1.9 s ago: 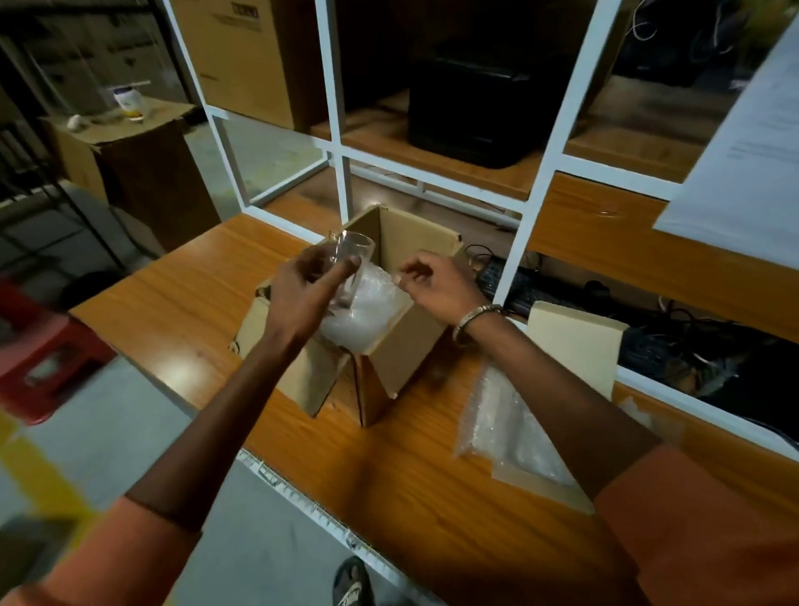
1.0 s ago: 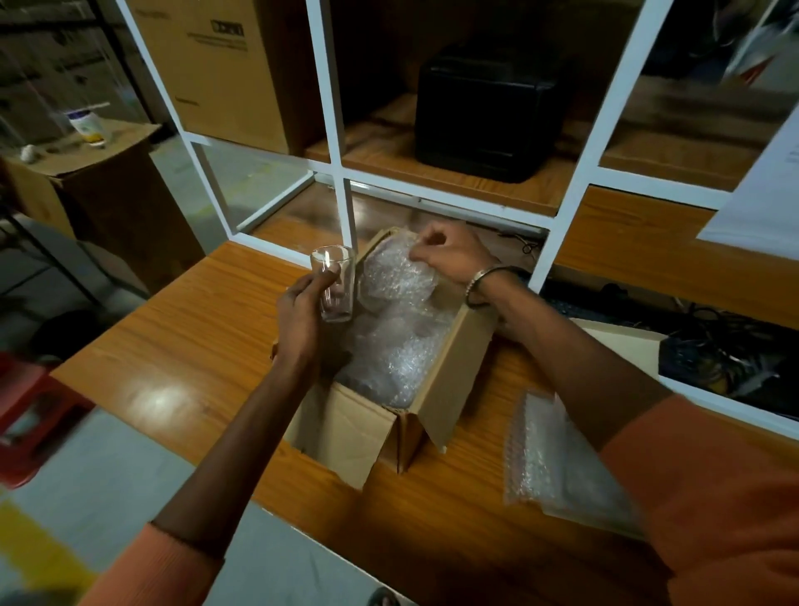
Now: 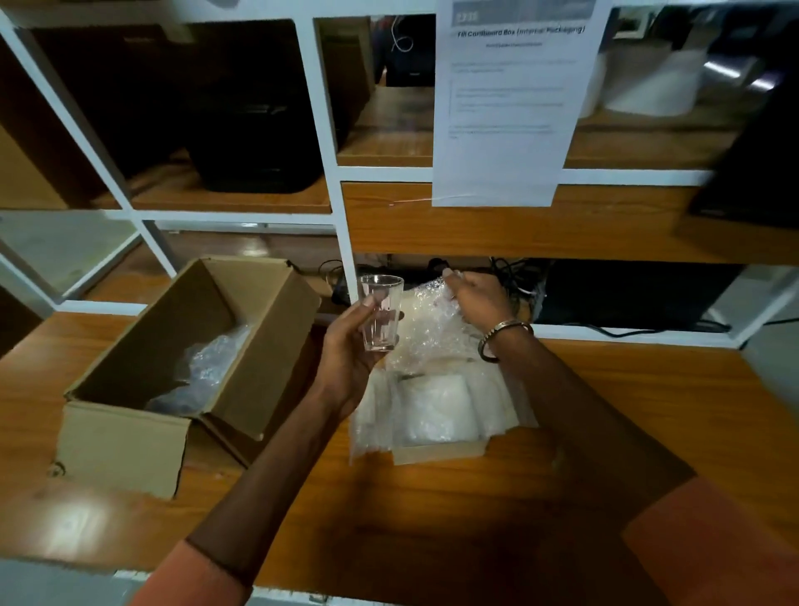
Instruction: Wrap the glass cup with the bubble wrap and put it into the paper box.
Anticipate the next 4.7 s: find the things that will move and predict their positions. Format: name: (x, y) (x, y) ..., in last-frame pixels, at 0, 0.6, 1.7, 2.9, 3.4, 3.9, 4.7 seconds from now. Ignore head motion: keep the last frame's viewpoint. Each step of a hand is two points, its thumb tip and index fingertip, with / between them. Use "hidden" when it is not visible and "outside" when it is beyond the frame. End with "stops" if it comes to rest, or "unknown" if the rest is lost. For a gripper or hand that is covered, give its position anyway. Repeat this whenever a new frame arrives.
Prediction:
clear glass cup: (381, 312) (343, 304) (358, 308) (387, 321) (390, 317) (391, 318) (382, 260)
bubble wrap sheet: (432, 325) (414, 336) (399, 326) (396, 347) (399, 344) (402, 349) (386, 286)
left hand: (372, 302)/(389, 298) (338, 295)/(357, 295) (358, 300)/(369, 299) (352, 294)/(354, 325) (381, 325)/(388, 309) (383, 335)/(383, 302) (369, 279)/(364, 250)
right hand: (445, 269)/(449, 296) (446, 312)/(462, 293) (392, 287)/(395, 289) (402, 341)/(400, 305) (406, 323)/(399, 289) (394, 314)/(399, 297) (391, 291)/(396, 247)

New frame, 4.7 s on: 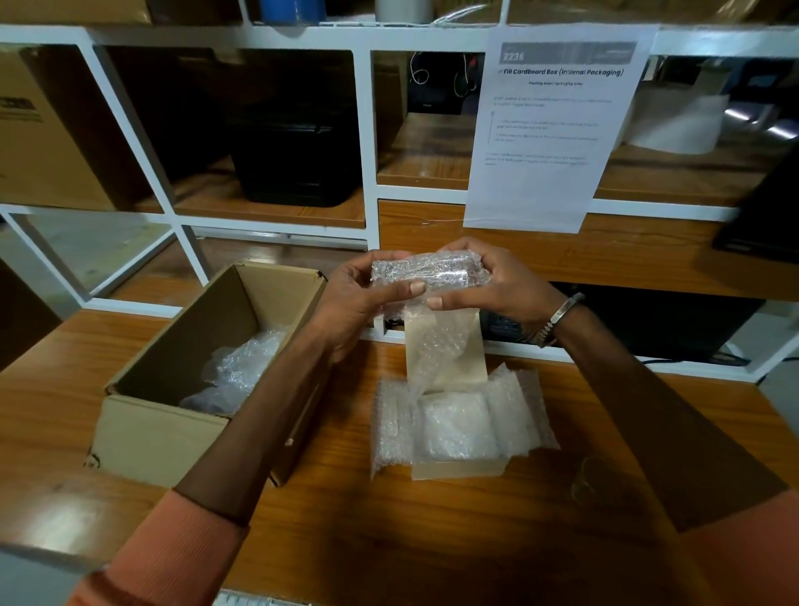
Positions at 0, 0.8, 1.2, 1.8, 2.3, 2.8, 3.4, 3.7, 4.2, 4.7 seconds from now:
clear glass cup: (427, 275) (424, 288) (433, 304) (430, 304) (431, 297) (443, 290) (436, 303) (440, 303) (437, 310) (436, 341)
bubble wrap sheet: (433, 300) (439, 323) (449, 340) (448, 331) (450, 331) (450, 315) (447, 317) (444, 309) (437, 310) (434, 340)
left hand: (416, 292)/(409, 265) (377, 253)/(418, 274) (423, 302)/(429, 298) (414, 275)/(427, 286) (426, 301)/(423, 293) (420, 268)/(432, 282) (440, 318)/(432, 287) (423, 274)/(431, 280) (436, 323)/(435, 291) (432, 345)/(425, 336)
right hand: (436, 304)/(440, 264) (447, 308)/(457, 266) (442, 329)/(444, 283) (442, 308)/(443, 275) (437, 292)/(438, 274) (441, 283)/(457, 255) (448, 288)/(441, 285) (451, 299)/(448, 282) (441, 302)/(451, 292) (441, 338)/(446, 325)

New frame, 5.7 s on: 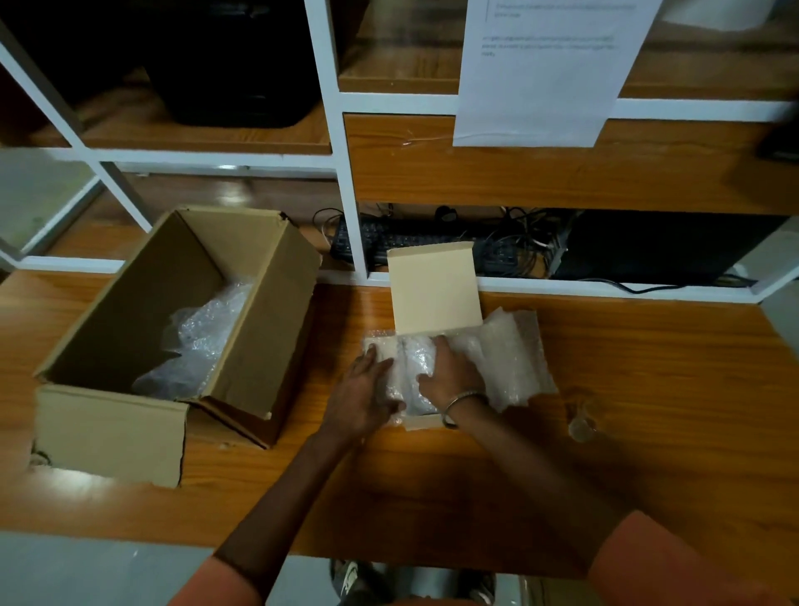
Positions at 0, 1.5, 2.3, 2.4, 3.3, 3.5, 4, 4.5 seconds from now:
clear glass cup: (422, 372) hidden hidden hidden (413, 391) hidden hidden hidden
bubble wrap sheet: (207, 327) (207, 327) (205, 345) (204, 345) (388, 307) (458, 360) (543, 387) (551, 427)
left hand: (409, 400)/(389, 354) (370, 373)/(350, 340) (120, 366)/(112, 353) (111, 365)/(108, 350) (376, 280)/(377, 309) (456, 309)/(457, 323) (447, 374)/(451, 377) (569, 397)/(556, 382)
right hand: (419, 372)/(433, 338) (382, 332)/(374, 322) (210, 327)/(199, 304) (212, 332)/(214, 313) (411, 155)/(392, 159) (478, 283)/(454, 270) (607, 349)/(600, 341) (596, 379)/(578, 355)

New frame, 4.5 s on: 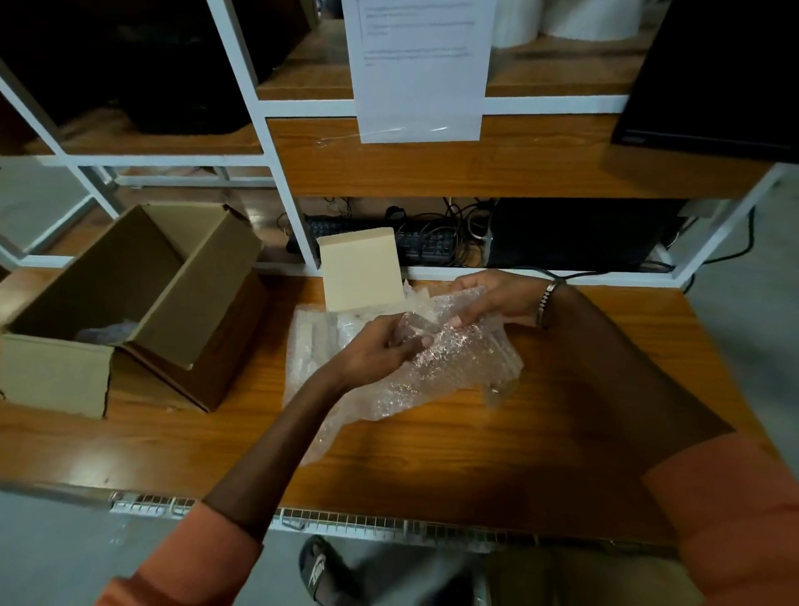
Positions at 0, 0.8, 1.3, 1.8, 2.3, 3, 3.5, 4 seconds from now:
clear glass cup: (498, 387) (494, 340) (413, 244) (365, 256) (353, 276) (364, 273) (328, 268) (327, 285)
bubble wrap sheet: (418, 369) (372, 380) (385, 333) (367, 334) (349, 331) (342, 332) (346, 333) (314, 337)
left hand: (430, 341)/(429, 333) (371, 333)/(380, 332) (358, 270)/(362, 248) (328, 273)/(327, 242) (301, 288)/(306, 259) (327, 298)/(318, 270) (242, 241)/(279, 238) (309, 294)/(314, 259)
right hand: (457, 328)/(447, 310) (513, 329)/(504, 329) (426, 243)/(422, 229) (388, 241)/(381, 226) (369, 201)/(356, 238) (356, 259)/(354, 258) (332, 254)/(337, 242) (322, 248)/(322, 247)

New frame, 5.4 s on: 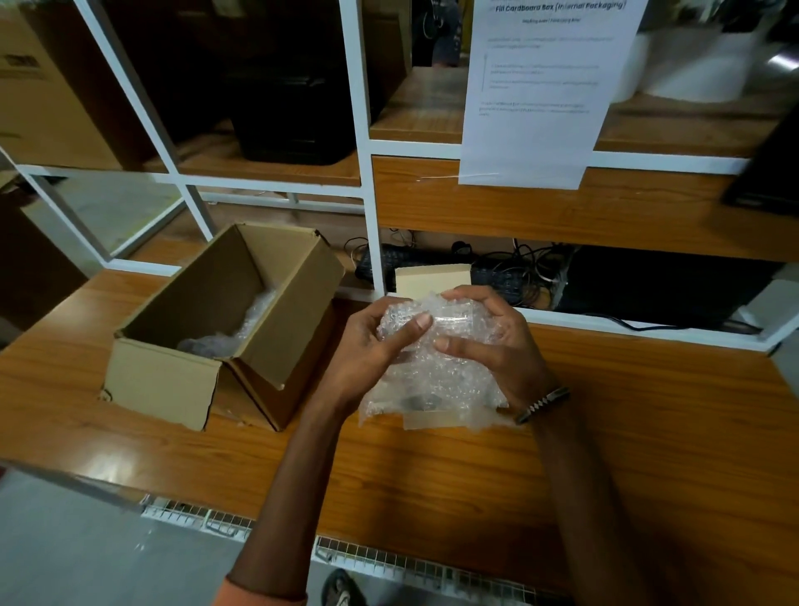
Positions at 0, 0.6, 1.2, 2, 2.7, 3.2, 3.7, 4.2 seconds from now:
clear glass cup: (437, 330) (428, 331) (427, 321) (421, 349) (437, 353) (467, 417) (485, 372) (454, 376)
bubble wrap sheet: (439, 359) (434, 369) (425, 364) (422, 363) (436, 360) (464, 426) (484, 376) (456, 381)
left hand: (426, 315)/(425, 305) (439, 358)/(415, 273) (411, 346)/(415, 319) (408, 361)/(407, 332) (421, 355)/(413, 328) (471, 429)/(451, 430) (419, 374)/(422, 363) (420, 392)/(420, 352)
right hand: (437, 343)/(446, 299) (449, 319)/(446, 301) (433, 353)/(440, 302) (437, 340)/(425, 325) (457, 380)/(452, 312) (460, 414)/(464, 385) (469, 365)/(492, 340) (442, 374)/(462, 344)

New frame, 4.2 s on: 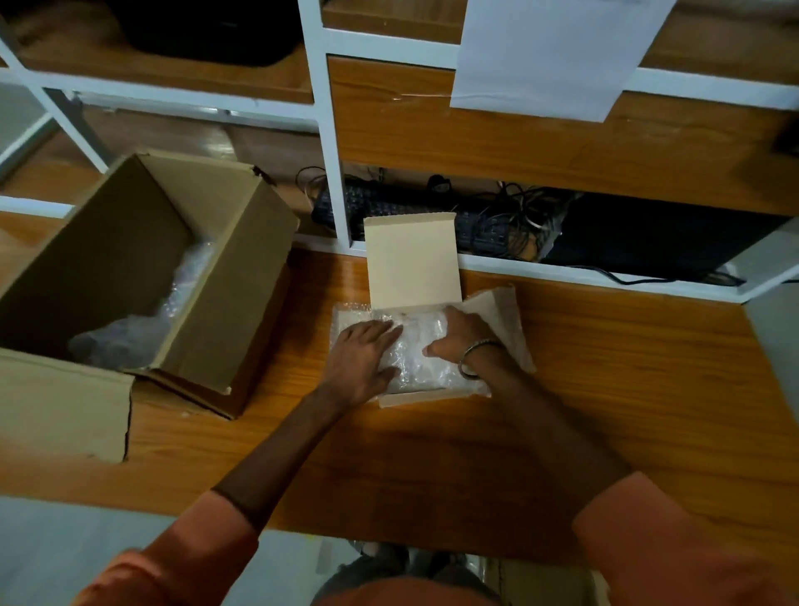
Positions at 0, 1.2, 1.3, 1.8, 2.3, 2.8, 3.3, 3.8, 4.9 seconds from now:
left hand: (399, 369)/(397, 323) (372, 339)/(317, 313) (361, 340)/(288, 343) (370, 358)/(343, 351) (421, 336)/(409, 329) (413, 369)/(417, 339) (414, 363)/(407, 353) (417, 358)/(414, 359) (404, 364)/(396, 344)
right hand: (423, 350)/(444, 311) (448, 350)/(449, 317) (468, 346)/(508, 306) (486, 339)/(494, 321) (429, 356)/(425, 336) (433, 364)/(419, 328) (426, 348)/(435, 347) (428, 360)/(421, 350) (444, 379)/(419, 357)

